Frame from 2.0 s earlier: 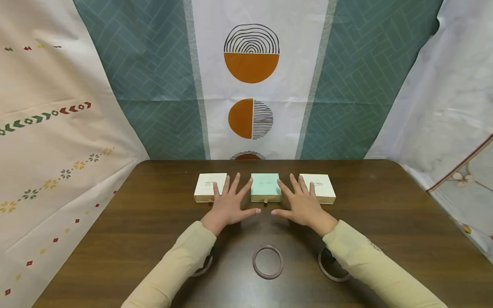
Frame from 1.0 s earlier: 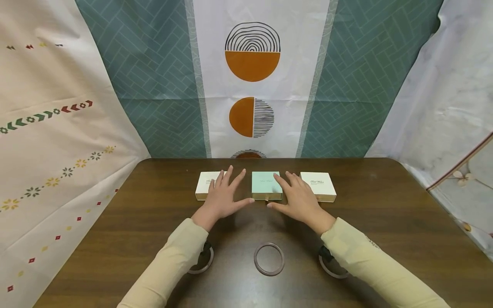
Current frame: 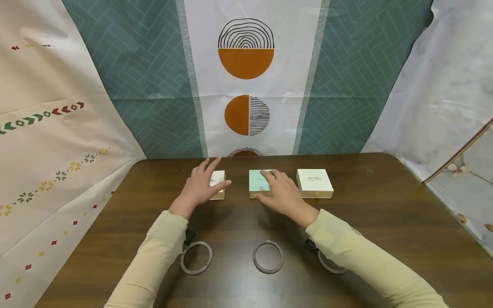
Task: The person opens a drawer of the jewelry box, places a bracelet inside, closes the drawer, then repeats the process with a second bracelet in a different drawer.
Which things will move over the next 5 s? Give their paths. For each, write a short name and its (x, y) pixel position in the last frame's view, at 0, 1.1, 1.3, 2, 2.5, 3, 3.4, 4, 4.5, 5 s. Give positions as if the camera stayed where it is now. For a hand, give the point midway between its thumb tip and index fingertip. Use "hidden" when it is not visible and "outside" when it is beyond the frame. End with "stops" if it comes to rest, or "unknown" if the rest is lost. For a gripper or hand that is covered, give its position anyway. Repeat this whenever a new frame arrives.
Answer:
cream jewelry box drawer with black lining: (218, 195) (218, 195) (218, 195) (218, 195) (218, 195) (218, 195) (210, 190) (209, 190) (209, 188) (205, 188)
left hand: (221, 170) (202, 166) (200, 168) (196, 172) (198, 175) (198, 178) stops
right hand: (255, 184) (232, 190) (227, 194) (217, 198) (210, 201) (206, 204) (206, 203) (204, 201) stops

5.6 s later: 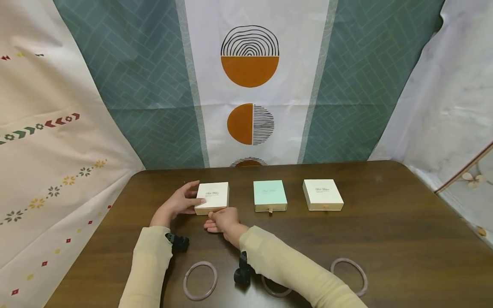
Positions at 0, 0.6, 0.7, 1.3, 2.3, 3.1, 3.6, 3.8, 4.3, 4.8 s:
cream jewelry box drawer with black lining: (211, 210) (211, 212) (212, 211) (211, 213) (211, 214) (210, 216) (210, 217) (210, 218) stops
right hand: (205, 216) (205, 219) (205, 219) (206, 221) (206, 226) (205, 232) (205, 233) (205, 235) (206, 237) (205, 242)

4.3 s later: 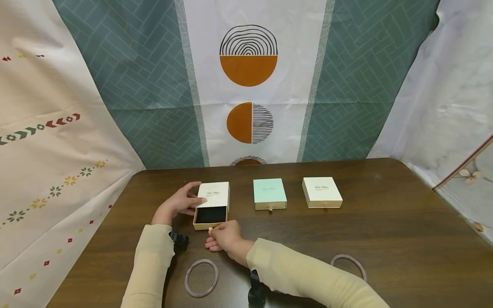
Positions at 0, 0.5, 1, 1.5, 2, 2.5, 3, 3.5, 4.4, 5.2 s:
right hand: (206, 235) (205, 240) (205, 242) (206, 244) (205, 245) (205, 245) (204, 244) (199, 250) (197, 256) (201, 261)

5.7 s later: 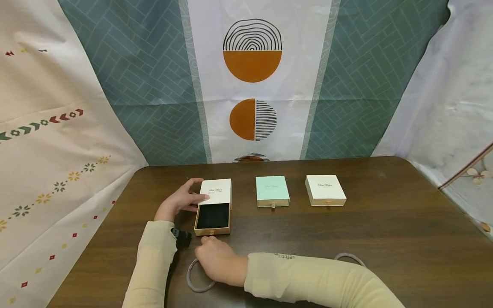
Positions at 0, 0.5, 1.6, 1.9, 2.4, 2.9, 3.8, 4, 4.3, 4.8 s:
pale purple bangle bracelet: (203, 274) (203, 274) (207, 273) (206, 275) (207, 275) (207, 275) (211, 270) (216, 267) (223, 257) (224, 243)
right hand: (201, 260) (204, 257) (209, 261) (209, 263) (210, 265) (209, 263) (215, 258) (220, 256) (228, 248) (231, 235)

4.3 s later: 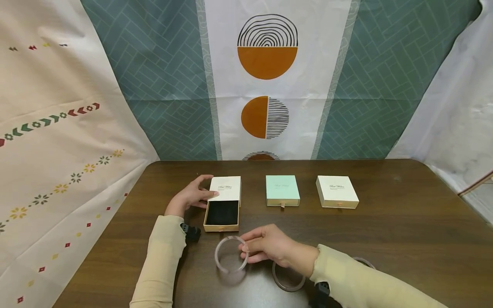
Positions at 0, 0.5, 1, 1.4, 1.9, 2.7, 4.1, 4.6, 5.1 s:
pale purple bangle bracelet: (232, 255) (233, 240) (233, 226) (230, 219) (228, 215) (226, 212) stops
right hand: (237, 246) (241, 233) (240, 221) (238, 215) (236, 211) (233, 208) (228, 207) (230, 208) (230, 211)

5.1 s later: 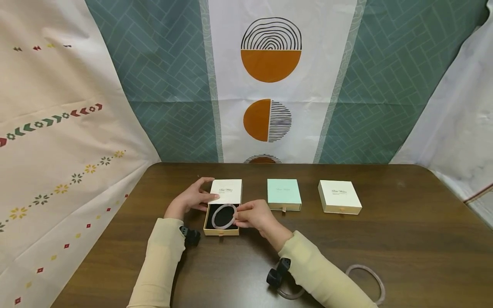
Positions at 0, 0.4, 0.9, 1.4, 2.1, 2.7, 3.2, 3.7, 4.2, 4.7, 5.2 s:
right hand: (231, 214) (232, 216) (232, 217) (230, 216) (216, 228) (208, 241) (210, 243) (213, 238) stops

